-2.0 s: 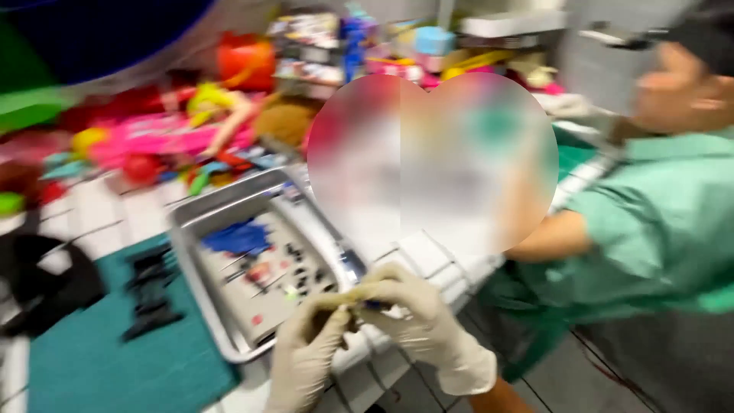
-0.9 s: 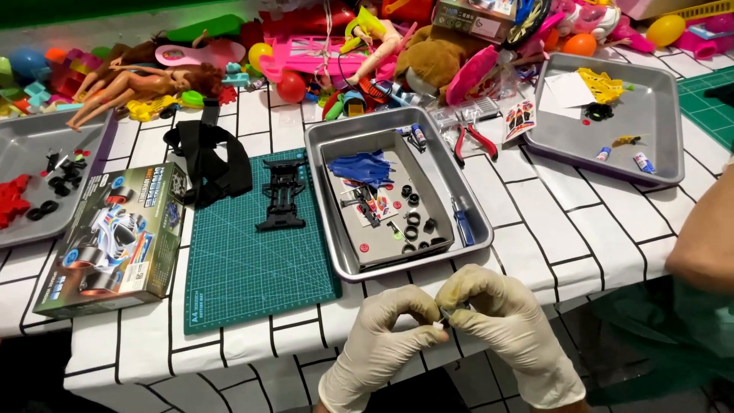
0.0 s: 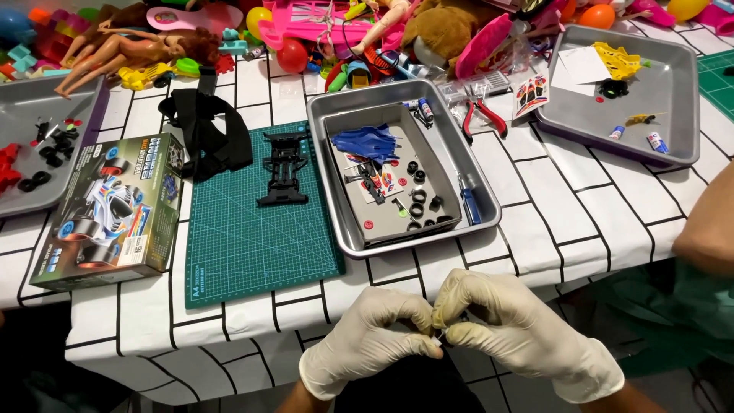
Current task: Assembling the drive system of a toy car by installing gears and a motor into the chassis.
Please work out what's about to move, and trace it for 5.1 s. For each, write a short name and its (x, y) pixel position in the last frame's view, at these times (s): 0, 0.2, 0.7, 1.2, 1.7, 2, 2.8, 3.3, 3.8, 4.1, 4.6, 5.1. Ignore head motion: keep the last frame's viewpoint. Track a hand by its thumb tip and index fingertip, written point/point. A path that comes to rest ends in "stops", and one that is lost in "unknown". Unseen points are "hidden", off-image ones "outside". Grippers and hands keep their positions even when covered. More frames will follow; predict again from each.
small silver motor with white pinion: (443, 335) (440, 335) (445, 320) (441, 335) (428, 366) (425, 358) (449, 242) (395, 137) hidden hidden hidden hidden
black toy car chassis: (283, 168) (283, 168) (283, 168) (283, 168) (283, 168) (283, 168) (283, 168) (286, 163) (284, 163) (282, 162) (263, 148) (305, 160)
left hand: (443, 354)/(428, 342) (441, 356)/(424, 345) (434, 339)/(420, 334) (428, 350)/(420, 303) (409, 379)/(463, 315) (400, 368)/(451, 323) (257, 172)/(261, 150) (303, 160)/(257, 147) (277, 159)/(262, 152) (273, 156)/(262, 149) (261, 141)/(256, 125) (301, 147)/(304, 120)
right hand: (444, 331)/(448, 332) (441, 334)/(444, 333) (441, 341)/(430, 322) (442, 348)/(431, 326) (430, 376)/(423, 356) (428, 369)/(417, 344) (444, 252)/(442, 228) (390, 145)/(390, 132) (363, 134)/(357, 125) (368, 135)/(359, 127) (359, 133)/(353, 130) (353, 142)/(336, 133)

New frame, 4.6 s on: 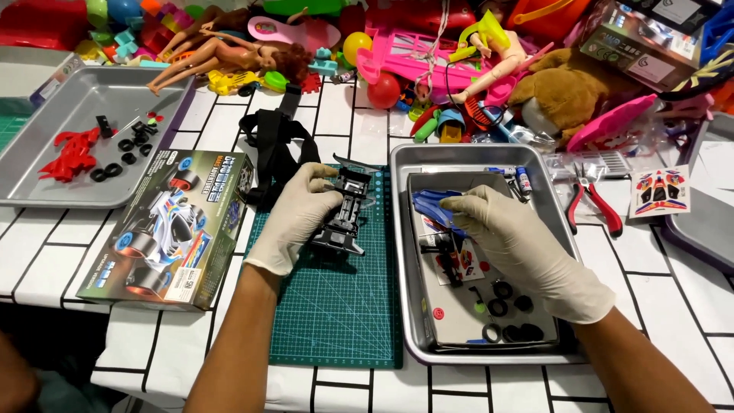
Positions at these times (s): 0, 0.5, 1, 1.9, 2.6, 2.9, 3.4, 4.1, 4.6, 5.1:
small silver motor with white pinion: hidden hidden hidden (469, 213) (446, 232) stops
black toy car chassis: (344, 210) (390, 239) (401, 252) (412, 250) (437, 273) (436, 270) (439, 265) stops
left hand: (345, 204)/(341, 179) (393, 231)/(397, 191) (414, 240)/(409, 206) (407, 233)/(404, 205) (432, 246)/(429, 225) (429, 244)/(427, 223) (430, 241)/(420, 214) (430, 242)/(428, 206) (429, 236)/(438, 220) (433, 234)/(440, 221)
right hand: (457, 218)/(450, 212) (449, 229)/(431, 212) (442, 234)/(425, 215) (461, 213)/(463, 208) (443, 240)/(460, 238) (445, 240)/(455, 238) (447, 236)/(442, 210) (446, 235)/(451, 226) (449, 241)/(450, 229) (463, 220)/(468, 216)

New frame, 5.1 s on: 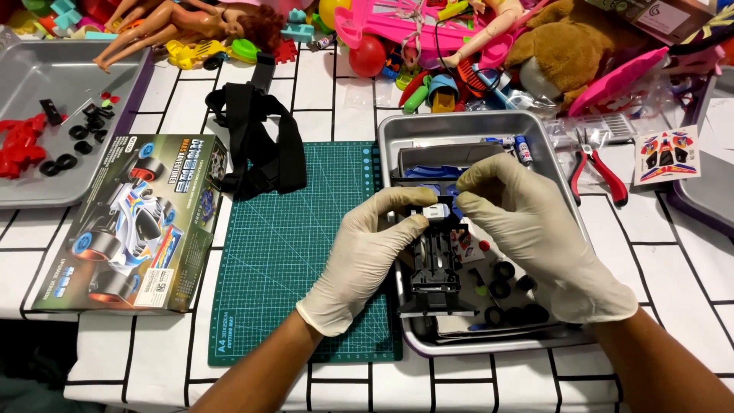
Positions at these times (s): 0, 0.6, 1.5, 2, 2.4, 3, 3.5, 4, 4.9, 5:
small silver motor with white pinion: (436, 211) (436, 215) (431, 213) (430, 210) (428, 210) (447, 200) (437, 216) hidden hidden hidden
black toy car chassis: (436, 250) (437, 251) (436, 247) (437, 246) (436, 246) (453, 234) (440, 250) (435, 257) stops
left hand: (427, 217)/(434, 201) (431, 222)/(433, 204) (427, 219)/(427, 205) (424, 217)/(428, 200) (419, 214)/(433, 199) (424, 233)/(429, 174) (429, 218)/(434, 204) (431, 222)/(433, 214) (428, 217)/(431, 204) (428, 217)/(434, 195)
right hand: (459, 198)/(465, 194) (447, 207)/(453, 221) (438, 203)/(451, 218) (442, 201)/(446, 214) (441, 204)/(441, 211) (457, 200)/(455, 190) (449, 210)/(443, 204) (443, 219)/(441, 215) (439, 206)/(455, 200) (439, 208)/(454, 201)

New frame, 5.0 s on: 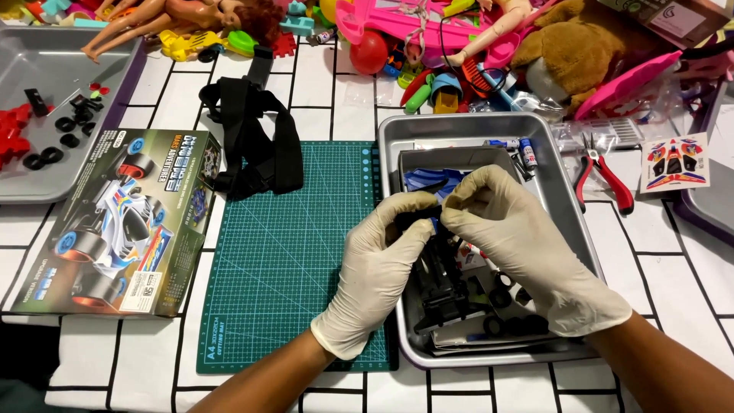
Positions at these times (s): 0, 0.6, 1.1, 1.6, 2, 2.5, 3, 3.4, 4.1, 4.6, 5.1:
small silver motor with white pinion: hidden (428, 231) (434, 231) (437, 229) (446, 219) (441, 219) (326, 153) (343, 164) (346, 193) stops
black toy car chassis: (438, 264) (438, 272) (441, 265) (443, 264) (449, 249) (444, 250) (325, 188) (334, 202) (341, 227) (340, 216) (340, 216)
left hand: (429, 223)/(436, 200) (434, 228)/(427, 177) (414, 239)/(409, 156) (422, 258)/(411, 154) (420, 227)/(420, 192) (424, 224)/(425, 199) (317, 170)/(307, 136) (329, 179)/(327, 146) (328, 189)/(331, 190) (329, 173)/(330, 177) (413, 222)/(417, 196)
right hand: (441, 213)/(457, 206) (438, 225)/(462, 213) (448, 214)/(459, 208) (447, 223)/(467, 209) (459, 213)/(477, 200) (452, 215)/(467, 203) (492, 286)/(486, 277) (489, 290)/(487, 288) (495, 282)/(494, 268) (476, 301)/(478, 287) (436, 201)/(436, 209)

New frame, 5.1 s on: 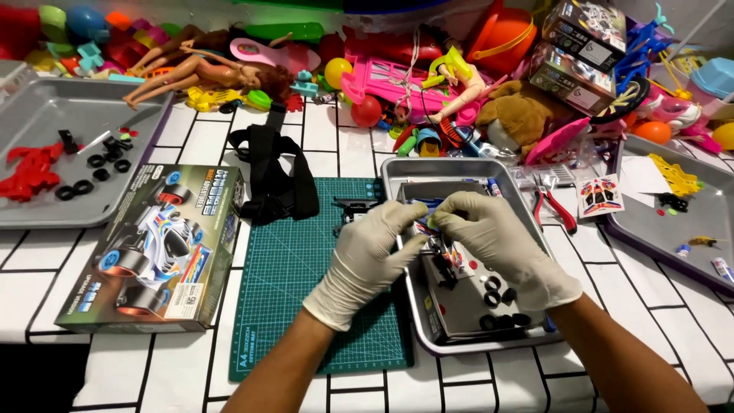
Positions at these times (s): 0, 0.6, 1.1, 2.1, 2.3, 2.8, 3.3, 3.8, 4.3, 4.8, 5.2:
small silver motor with white pinion: (359, 217) (359, 217) (359, 217) (359, 217) (359, 217) (359, 217) (359, 217) (359, 217) (356, 198) (422, 223) (418, 220)
black toy car chassis: (353, 220) (353, 220) (353, 220) (353, 220) (353, 220) (353, 220) (353, 220) (353, 220) (358, 218) (424, 239) (419, 239)
metal axle with green gear: (429, 221) (404, 208) (425, 224) (434, 223) (432, 225) (426, 221) (423, 221) (415, 227) (409, 226) (419, 209) (416, 210)
left hand: (424, 230)/(428, 208) (402, 207)/(404, 208) (423, 222)/(425, 223) (433, 234)/(426, 203) (428, 227)/(425, 209) (421, 225)/(417, 209) (420, 225)/(417, 209) (376, 224)/(326, 208) (373, 222)/(337, 194) (443, 254)/(411, 198) (431, 248)/(406, 192)
right hand: (435, 219)/(435, 226) (431, 224)/(427, 217) (428, 233)/(429, 214) (439, 221)/(434, 217) (435, 224)/(431, 217) (436, 219)/(432, 218) (435, 217)/(433, 217) (437, 226)/(431, 224) (434, 227)/(424, 225) (446, 214)/(438, 212) (449, 212)/(435, 215)

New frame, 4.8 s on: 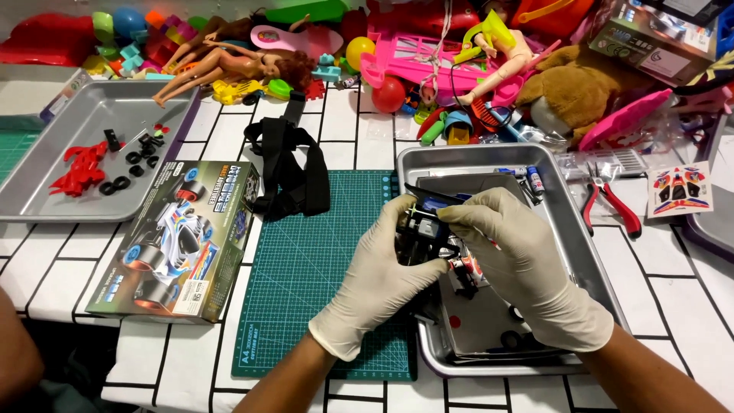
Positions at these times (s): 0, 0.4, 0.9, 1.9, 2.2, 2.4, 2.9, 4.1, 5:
black toy car chassis: (422, 250) (414, 249) (419, 250) (423, 251) (415, 245) (423, 251) (431, 256) stops
left hand: (450, 265)/(418, 198) (438, 257)/(412, 191) (442, 262)/(415, 192) (417, 229)/(419, 196) (402, 217)/(405, 190) (409, 223)/(414, 197) (416, 231)/(414, 206) (407, 223)/(409, 221) (397, 216)/(406, 216)
right hand: (456, 218)/(446, 216) (461, 216)/(443, 219) (468, 223)/(441, 214) (455, 227)/(442, 212) (472, 212)/(478, 204) (466, 217)/(478, 205) (465, 224)/(480, 213) (463, 219)/(466, 212) (464, 218)/(462, 211)

